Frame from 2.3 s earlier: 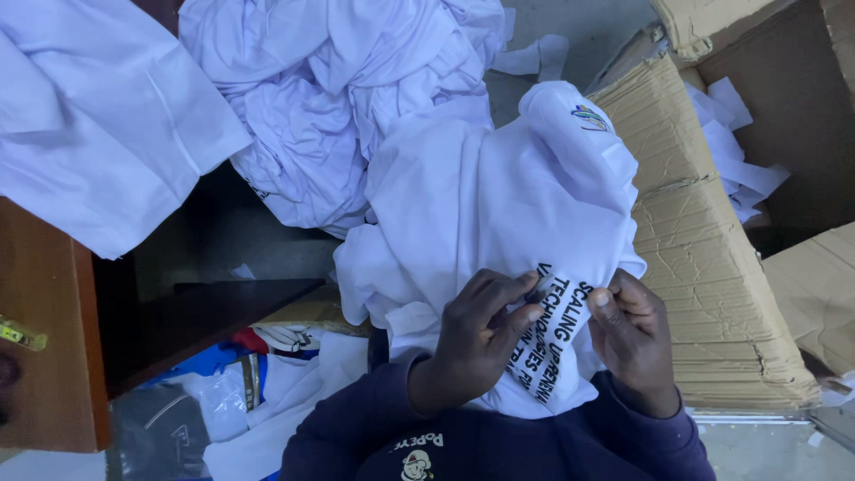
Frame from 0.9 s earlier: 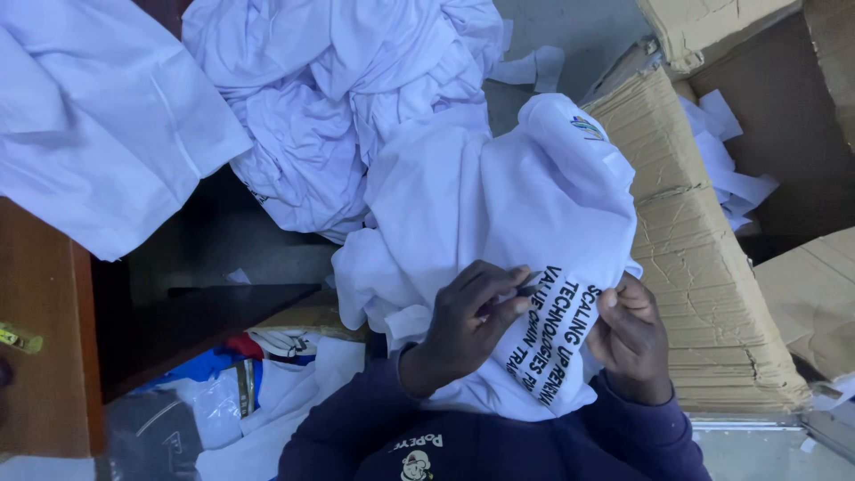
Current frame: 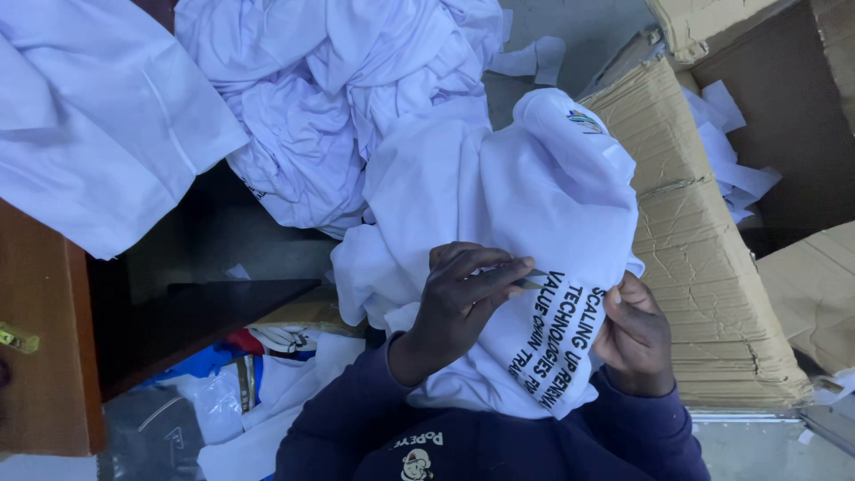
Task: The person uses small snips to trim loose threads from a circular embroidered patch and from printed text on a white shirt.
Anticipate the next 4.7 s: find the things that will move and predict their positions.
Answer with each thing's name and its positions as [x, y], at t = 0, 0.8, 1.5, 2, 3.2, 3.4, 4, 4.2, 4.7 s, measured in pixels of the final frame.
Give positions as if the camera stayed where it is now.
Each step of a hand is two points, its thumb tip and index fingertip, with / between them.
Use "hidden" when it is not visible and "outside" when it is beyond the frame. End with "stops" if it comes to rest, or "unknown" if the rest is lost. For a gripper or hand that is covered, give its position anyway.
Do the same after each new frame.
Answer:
small thread snips: [525, 282] [524, 271] [527, 286] [526, 291] [523, 295] [522, 294] [512, 285] [525, 286] [537, 304]
left hand: [516, 289]/[532, 263] [518, 276]/[527, 258] [524, 295]/[532, 269] [524, 294]/[533, 269] [522, 304]/[530, 277] [521, 301]/[530, 274] [510, 289]/[519, 270] [515, 288]/[526, 274] [538, 310]/[540, 285]
right hand: [613, 290]/[594, 274] [573, 298]/[571, 292] [594, 278]/[587, 255] [586, 270]/[574, 268] [586, 274]/[575, 268] [583, 275]/[573, 268] [578, 277]/[574, 278] [575, 281]/[572, 283] [587, 284]/[572, 267]

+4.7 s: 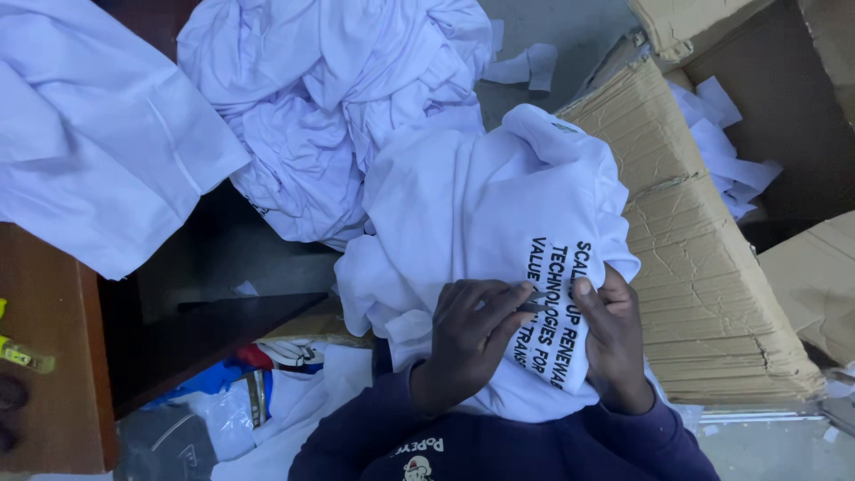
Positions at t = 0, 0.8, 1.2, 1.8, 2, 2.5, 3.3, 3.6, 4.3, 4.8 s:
small thread snips: [528, 306] [529, 304] [521, 297] [531, 333] [513, 321] [516, 323] [503, 309] stops
left hand: [529, 312]/[529, 287] [528, 309]/[529, 285] [520, 295]/[529, 278] [530, 337]/[527, 320] [512, 324]/[511, 303] [519, 324]/[515, 306] [505, 318]/[505, 291] [506, 320]/[508, 292] [502, 319]/[512, 297] [503, 309]/[510, 295]
right hand: [577, 284]/[562, 267] [568, 282]/[548, 275] [562, 266]/[552, 278] [566, 297]/[558, 274] [568, 289]/[555, 263] [569, 292]/[549, 269] stops

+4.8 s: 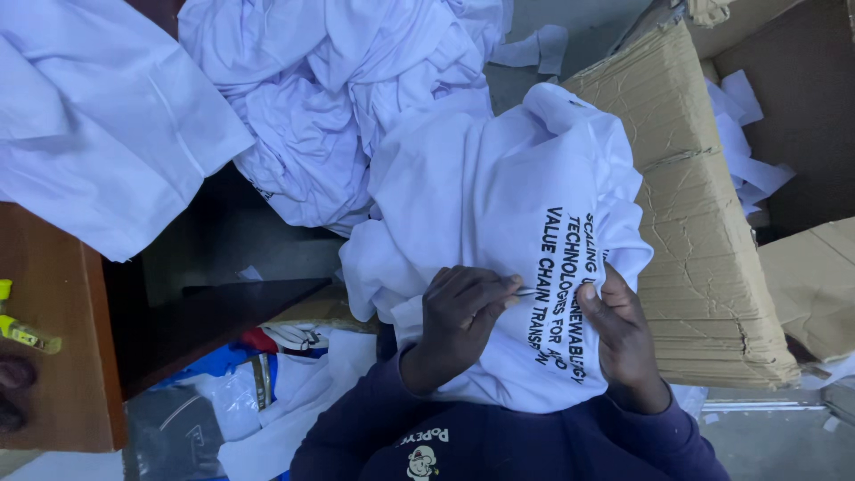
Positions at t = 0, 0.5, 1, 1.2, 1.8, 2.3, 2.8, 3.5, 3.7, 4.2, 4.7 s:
small thread snips: [517, 291] [533, 393] [516, 312] [517, 311] [514, 319] [517, 321] [517, 324] [521, 321] [519, 317] [515, 323] [517, 325]
left hand: [515, 296]/[523, 282] [544, 389]/[565, 388] [523, 326]/[529, 274] [506, 310]/[524, 283] [521, 328]/[520, 304] [521, 328]/[522, 307] [518, 328]/[528, 305] [522, 322]/[530, 313] [516, 321]/[524, 311] [516, 329]/[525, 308] [517, 331]/[529, 308]
right hand: [586, 284]/[565, 260] [558, 305]/[549, 295] [560, 296]/[550, 269] [571, 285]/[547, 265] [562, 293]/[551, 273] [564, 292]/[549, 271] [565, 292]/[547, 284] [562, 292]/[546, 285] [561, 294]/[547, 289] stops

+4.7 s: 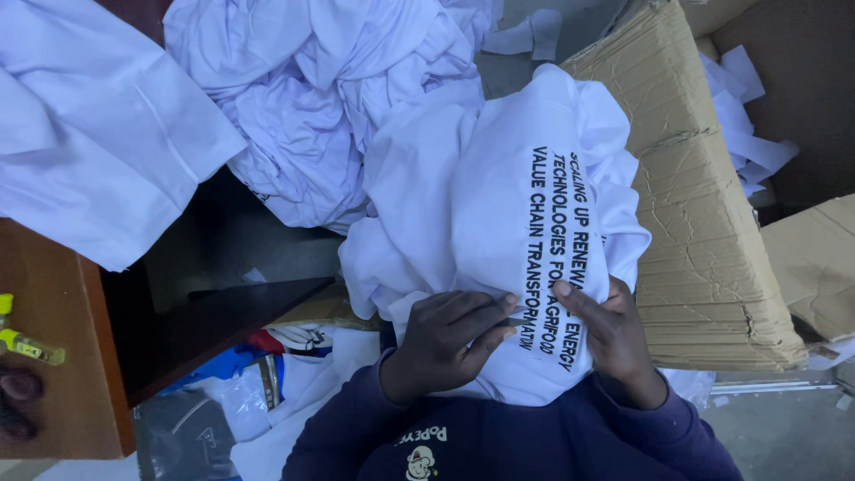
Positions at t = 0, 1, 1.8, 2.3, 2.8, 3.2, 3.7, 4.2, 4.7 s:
small thread snips: [512, 319] [517, 326] [526, 321] [521, 312] [510, 308] [522, 350] [505, 333] [509, 334] [511, 326]
left hand: [512, 326]/[522, 301] [520, 333]/[517, 309] [527, 326]/[525, 299] [520, 316]/[515, 298] [515, 315]/[511, 288] [521, 357]/[520, 336] [506, 339]/[506, 315] stops
right hand: [555, 284]/[541, 285] [546, 291]/[549, 263] [549, 289]/[540, 272] [547, 290]/[534, 275] [526, 346]/[536, 295] [557, 319]/[549, 291] [554, 327]/[540, 302] stops

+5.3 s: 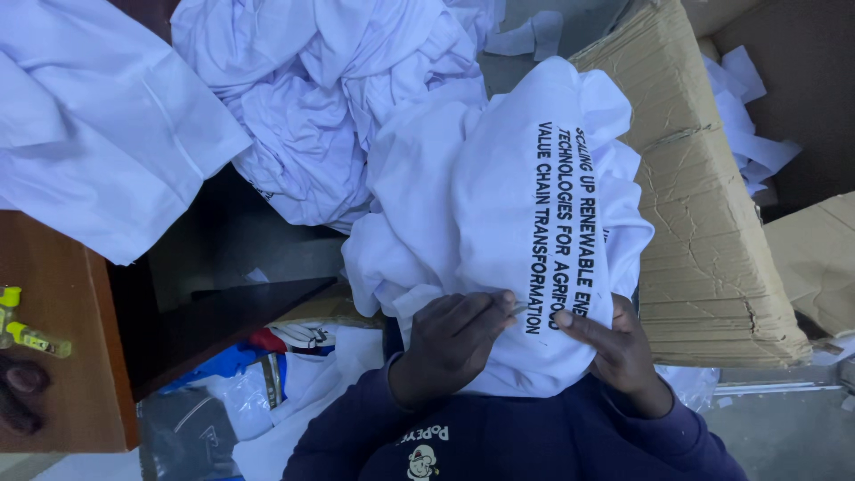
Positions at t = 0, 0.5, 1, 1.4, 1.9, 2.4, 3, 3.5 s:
left hand: [513, 317]/[511, 300] [520, 331]/[517, 304] [519, 332]/[521, 305] [522, 323]/[524, 308] [515, 321]/[524, 307] [517, 332]/[516, 308] [515, 326]/[522, 306] [529, 409]/[551, 363]
right hand: [557, 319]/[544, 294] [551, 317]/[545, 293] [551, 315]/[545, 290] [550, 315]/[542, 290] [550, 317]/[542, 293] [556, 315]/[545, 288] [558, 310]/[544, 300] [524, 349]/[516, 310]

